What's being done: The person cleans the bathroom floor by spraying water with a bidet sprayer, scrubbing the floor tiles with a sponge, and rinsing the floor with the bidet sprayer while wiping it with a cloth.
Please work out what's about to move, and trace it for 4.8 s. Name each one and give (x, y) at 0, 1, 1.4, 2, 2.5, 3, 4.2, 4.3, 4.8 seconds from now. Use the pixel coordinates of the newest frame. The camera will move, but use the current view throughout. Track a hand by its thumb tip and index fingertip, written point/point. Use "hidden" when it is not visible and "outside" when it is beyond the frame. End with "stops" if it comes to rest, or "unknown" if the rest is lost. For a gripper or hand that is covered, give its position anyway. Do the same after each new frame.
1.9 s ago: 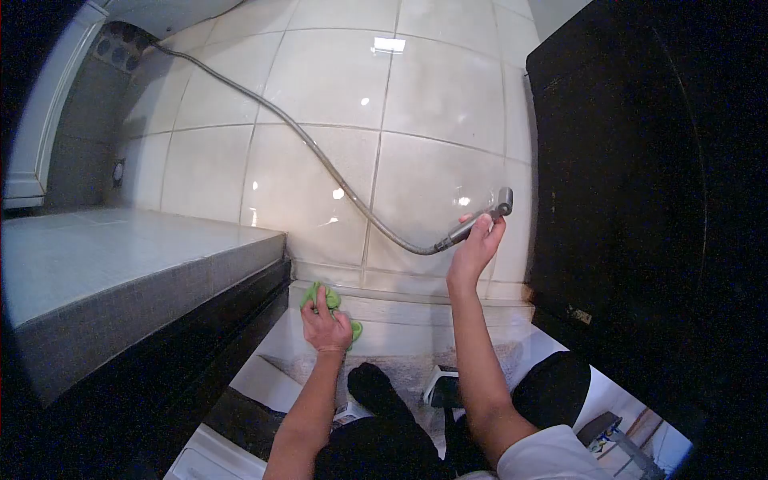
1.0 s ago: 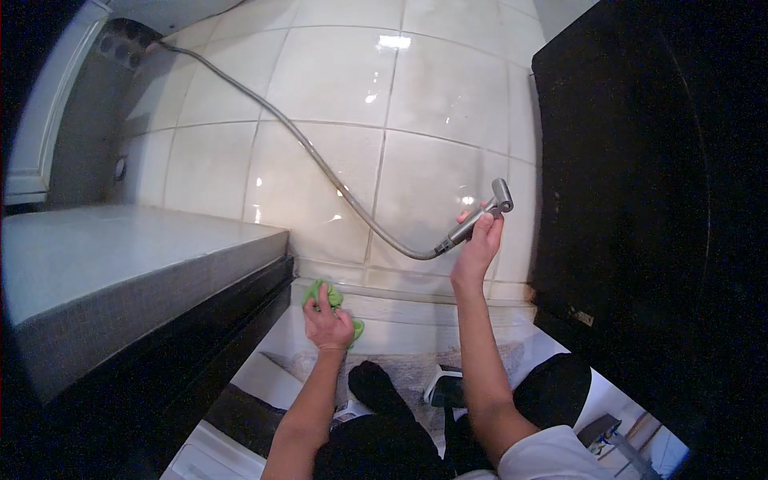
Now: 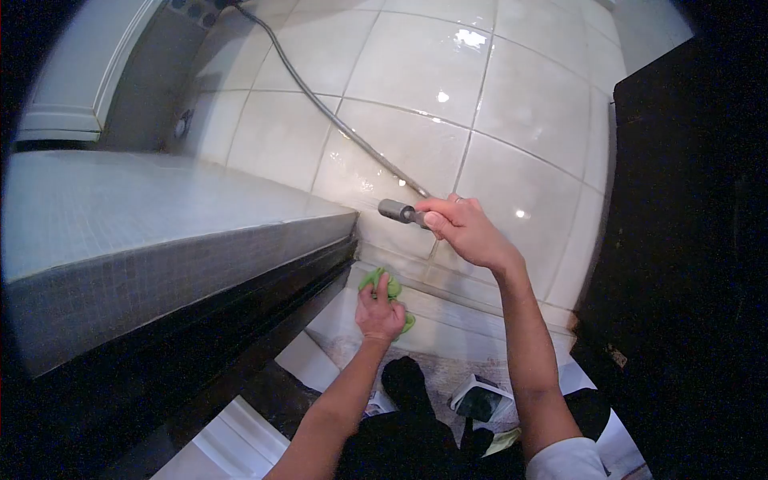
chrome bidet sprayer: (415, 217) (427, 249) (423, 224) (417, 219) (441, 233) stops
green cloth: (383, 290) (381, 290) (382, 289) (382, 288) (385, 289) (364, 330) (347, 326) stops
dark green scrub sponge with white handle: (480, 401) (480, 401) (480, 401) (480, 401) (480, 401) (487, 386) (557, 355) (562, 351) (520, 304)
small white plastic tub: (473, 402) (473, 402) (473, 402) (473, 402) (473, 402) (473, 402) (485, 408) (488, 411) (525, 419)
left hand: (394, 303)/(384, 274) (390, 297)/(381, 274) (389, 298)/(382, 275) (390, 298)/(382, 277) (389, 294)/(382, 275) (350, 325)/(346, 309) (473, 397)/(481, 389) (482, 402)/(490, 393) (385, 307)/(361, 291)
right hand: (426, 217)/(417, 216) (421, 254)/(420, 247) (418, 224)/(417, 224) (412, 228)/(411, 212) (487, 410)/(493, 404) (520, 386)/(523, 385) (566, 374)/(564, 361) (571, 369)/(567, 356) (527, 310)/(524, 302)

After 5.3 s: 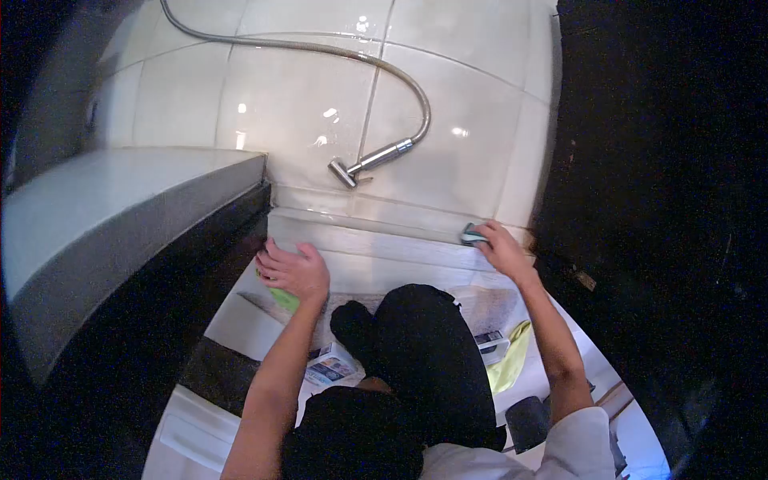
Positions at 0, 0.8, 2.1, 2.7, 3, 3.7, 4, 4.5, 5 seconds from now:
dark green scrub sponge with white handle: (474, 235) (312, 193) (282, 193) (273, 173) (273, 180) (275, 142) (271, 148) (300, 121) (294, 110)
right hand: (479, 244)/(473, 230) (323, 195)/(322, 191) (287, 190)/(289, 187) (272, 161)/(282, 153) (270, 173)/(279, 165) (278, 138)/(283, 129) (274, 152)/(262, 149) (305, 125)/(292, 121) (300, 115)/(292, 107)

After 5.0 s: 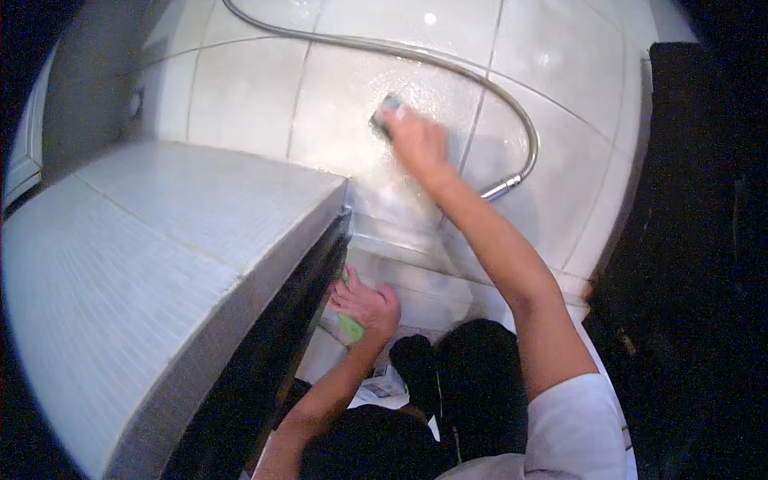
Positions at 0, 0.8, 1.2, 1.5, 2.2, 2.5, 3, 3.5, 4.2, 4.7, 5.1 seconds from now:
dark green scrub sponge with white handle: (388, 116) (502, 218) (483, 202) (502, 156) (530, 126) (577, 157) (561, 149) (454, 254) (500, 265) (566, 273) (582, 265)
right hand: (398, 127)/(387, 115) (479, 211)/(474, 191) (462, 192)/(462, 170) (490, 153)/(492, 135) (497, 120)/(503, 100) (567, 155)/(575, 143) (548, 141)/(560, 137) (442, 251)/(428, 239) (491, 262)/(479, 251) (558, 275)/(555, 263) (544, 254)/(572, 230)

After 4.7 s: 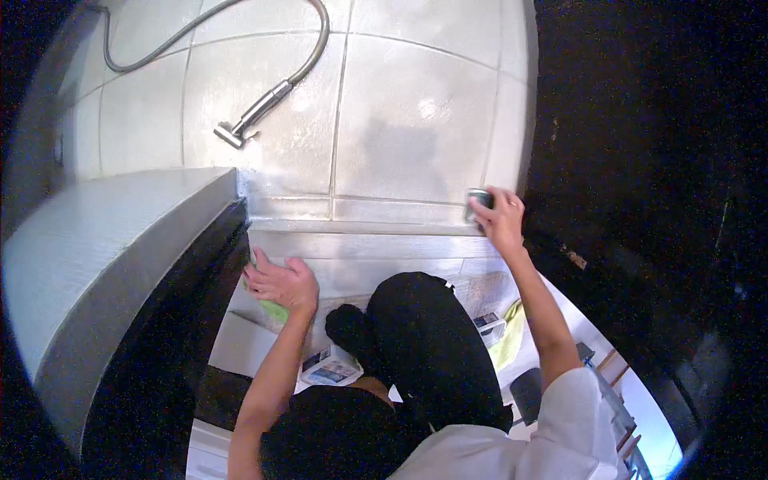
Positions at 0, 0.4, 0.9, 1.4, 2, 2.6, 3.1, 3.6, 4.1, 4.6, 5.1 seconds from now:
chrome bidet sprayer: (253, 114) (253, 114) (253, 114) (253, 114) (254, 117) (267, 124) (266, 129) (253, 62) (228, 99) (175, 126) (112, 146)
dark green scrub sponge with white handle: (481, 205) (486, 182) (489, 194) (485, 177) (389, 107) stops
right hand: (479, 215)/(470, 203) (450, 193)/(473, 158) (455, 199)/(486, 188) (456, 199)/(478, 175) (247, 153)/(231, 124) (259, 140)/(251, 118) (249, 141)/(250, 130) (225, 46)/(227, 70) (189, 63)/(194, 107) (90, 67)/(120, 148) unknown

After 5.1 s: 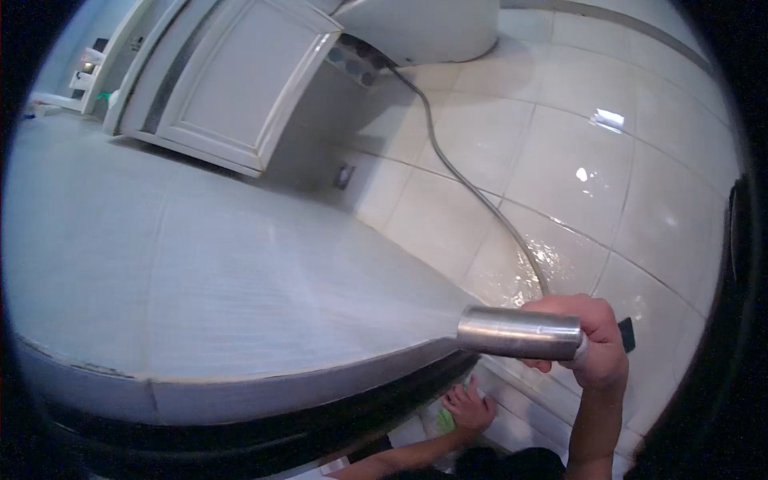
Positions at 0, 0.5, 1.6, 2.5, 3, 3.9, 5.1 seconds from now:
chrome bidet sprayer: (534, 340) (554, 246) (517, 255) (508, 247) (547, 214) (443, 279) (172, 5)
right hand: (564, 341)/(511, 332) (661, 237)/(520, 241) (552, 240)/(497, 254) (539, 233)/(483, 244) (585, 206)/(529, 206) (438, 282)/(407, 291) unknown

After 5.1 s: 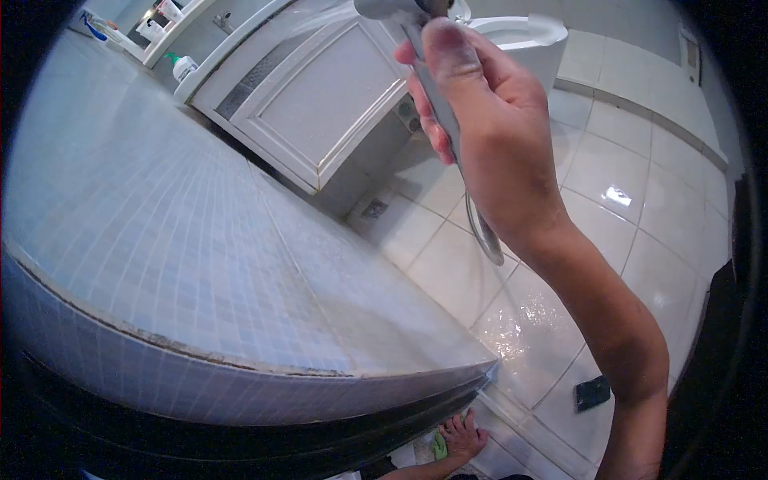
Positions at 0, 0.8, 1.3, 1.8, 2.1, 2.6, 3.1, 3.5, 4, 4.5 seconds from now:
chrome bidet sprayer: (422, 66) (509, 94) (556, 122) (566, 193) (588, 194) (632, 173) (616, 180) (617, 192) (602, 203) (595, 210)
right hand: (431, 15)/(396, 61) (544, 55)/(480, 71) (582, 94)/(532, 107) (573, 172)/(548, 188) (605, 170)/(578, 176) (653, 159)/(618, 155) (639, 159)/(601, 162) (653, 178)/(606, 170) (636, 187)/(583, 177) (630, 189)/(576, 181)

